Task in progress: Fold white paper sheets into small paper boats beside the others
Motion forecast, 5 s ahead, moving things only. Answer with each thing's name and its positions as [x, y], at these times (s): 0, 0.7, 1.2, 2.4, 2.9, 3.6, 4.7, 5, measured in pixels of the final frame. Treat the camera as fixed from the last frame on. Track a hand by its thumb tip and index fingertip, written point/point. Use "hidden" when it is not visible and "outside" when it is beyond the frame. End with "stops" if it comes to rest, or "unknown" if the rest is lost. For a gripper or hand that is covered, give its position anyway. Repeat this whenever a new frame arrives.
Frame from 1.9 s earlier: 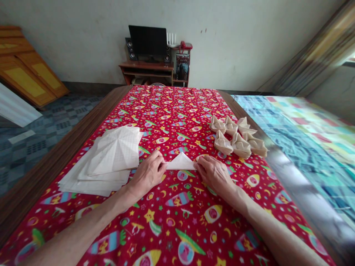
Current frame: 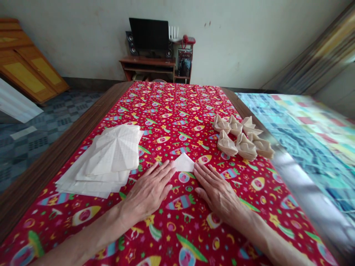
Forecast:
folded white paper: [183, 163] [179, 164] [177, 157] [183, 168] [183, 169] stops
left hand: [171, 185]/[178, 169] [168, 165]/[174, 160] [175, 164]/[164, 140] [175, 163]/[185, 159] [178, 175]/[178, 175] [179, 174]/[183, 158] [175, 180]/[183, 182] [175, 179]/[177, 179]
right hand: [198, 188]/[192, 170] [185, 171]/[185, 170] [187, 165]/[185, 167] [194, 164]/[187, 160] [192, 171]/[187, 168] [191, 176]/[186, 172] [190, 179]/[184, 175] [190, 178]/[184, 176]

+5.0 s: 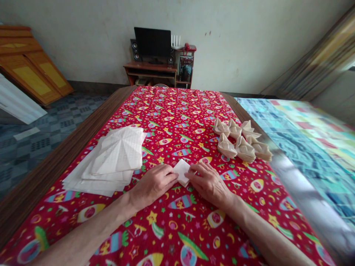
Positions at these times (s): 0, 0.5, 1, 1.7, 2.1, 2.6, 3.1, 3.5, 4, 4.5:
folded white paper: [182, 171] [183, 172] [183, 172] [183, 172] [185, 172] [186, 172] [184, 172] [181, 172] [184, 173] [191, 166]
left hand: [176, 179]/[178, 179] [174, 170]/[171, 174] [173, 172]/[170, 173] [176, 169]/[174, 166] [179, 184]/[187, 171] [179, 184]/[187, 172] [178, 184]/[186, 170] [166, 181]/[174, 171] [178, 168]/[174, 174] [186, 171]/[184, 154]
right hand: [191, 178]/[185, 176] [192, 170]/[192, 174] [191, 169]/[192, 174] [190, 168]/[194, 172] [191, 167]/[194, 172] [195, 164]/[198, 170] [188, 195]/[183, 173] [192, 186]/[185, 173] [183, 183]/[183, 167] [194, 160]/[190, 163]

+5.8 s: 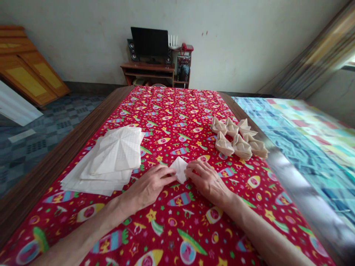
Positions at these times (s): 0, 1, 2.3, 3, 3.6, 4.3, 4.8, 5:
folded white paper: [180, 169] [179, 165] [180, 163] [180, 163] [177, 166] [177, 162] [178, 157] [180, 160]
left hand: [168, 182]/[181, 179] [171, 168]/[170, 171] [177, 180]/[185, 167] [176, 183]/[184, 169] [166, 175]/[172, 166] [175, 167]/[178, 163] [180, 159]/[182, 153] [177, 162]/[184, 153]
right hand: [191, 177]/[185, 173] [186, 165]/[187, 169] [184, 165]/[190, 167] [191, 180]/[180, 174] [186, 173]/[184, 172] [182, 168]/[183, 168] [183, 161]/[185, 164] [185, 162]/[185, 164]

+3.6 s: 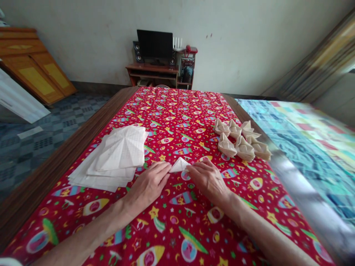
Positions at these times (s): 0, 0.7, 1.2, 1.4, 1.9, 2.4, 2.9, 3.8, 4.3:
folded white paper: [180, 166] [179, 161] [181, 156] [183, 159] [185, 168] [184, 170] [187, 176] [190, 174] [190, 172]
left hand: [169, 174]/[175, 165] [178, 166]/[180, 162] [183, 158]/[185, 152] [179, 162]/[187, 152] [180, 166]/[187, 162] [179, 175]/[184, 172] [178, 162]/[185, 154] [177, 166]/[175, 172] [186, 175]/[190, 172]
right hand: [189, 173]/[186, 172] [184, 167]/[185, 167] [186, 161]/[187, 164] [187, 162]/[188, 164] [192, 167]/[189, 166] [192, 173]/[187, 168] [196, 170]/[188, 168] [197, 168]/[191, 167] [197, 171]/[192, 168]

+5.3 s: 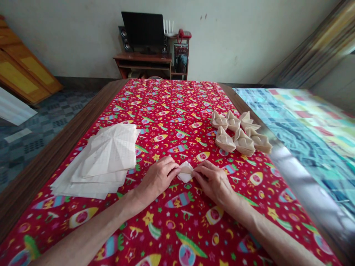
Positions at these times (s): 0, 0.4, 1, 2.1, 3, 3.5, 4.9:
left hand: [179, 169]/[179, 172] [180, 168]/[176, 171] [178, 168]/[173, 170] [179, 170]/[180, 170] [181, 165]/[177, 169] [179, 166]/[173, 167] [185, 162]/[188, 164]
right hand: [194, 173]/[192, 175] [194, 172]/[195, 176] [192, 172]/[197, 174] [190, 172]/[186, 166] [193, 168]/[194, 172] [191, 168]/[196, 170] [195, 164]/[194, 167]

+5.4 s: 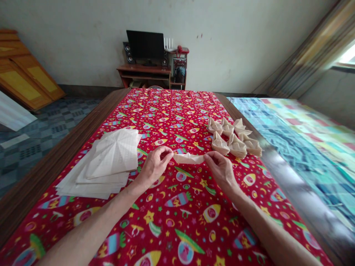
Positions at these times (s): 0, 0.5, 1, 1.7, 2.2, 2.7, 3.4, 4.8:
folded white paper: [189, 159] [185, 166] [189, 165] [185, 166] [183, 164] [186, 153] [181, 166] [186, 171]
left hand: [172, 153]/[172, 155] [169, 161]/[171, 160] [185, 182]/[191, 166] [176, 178]/[183, 167] [172, 172]/[178, 165] [174, 157]/[174, 142] [179, 160]/[179, 163] [185, 164]/[190, 160]
right hand: [204, 155]/[204, 160] [200, 160]/[199, 164] [200, 161]/[200, 164] [193, 175]/[186, 173] [193, 168]/[191, 160] [194, 159]/[198, 164] [184, 172]/[189, 177] [188, 165]/[192, 172]

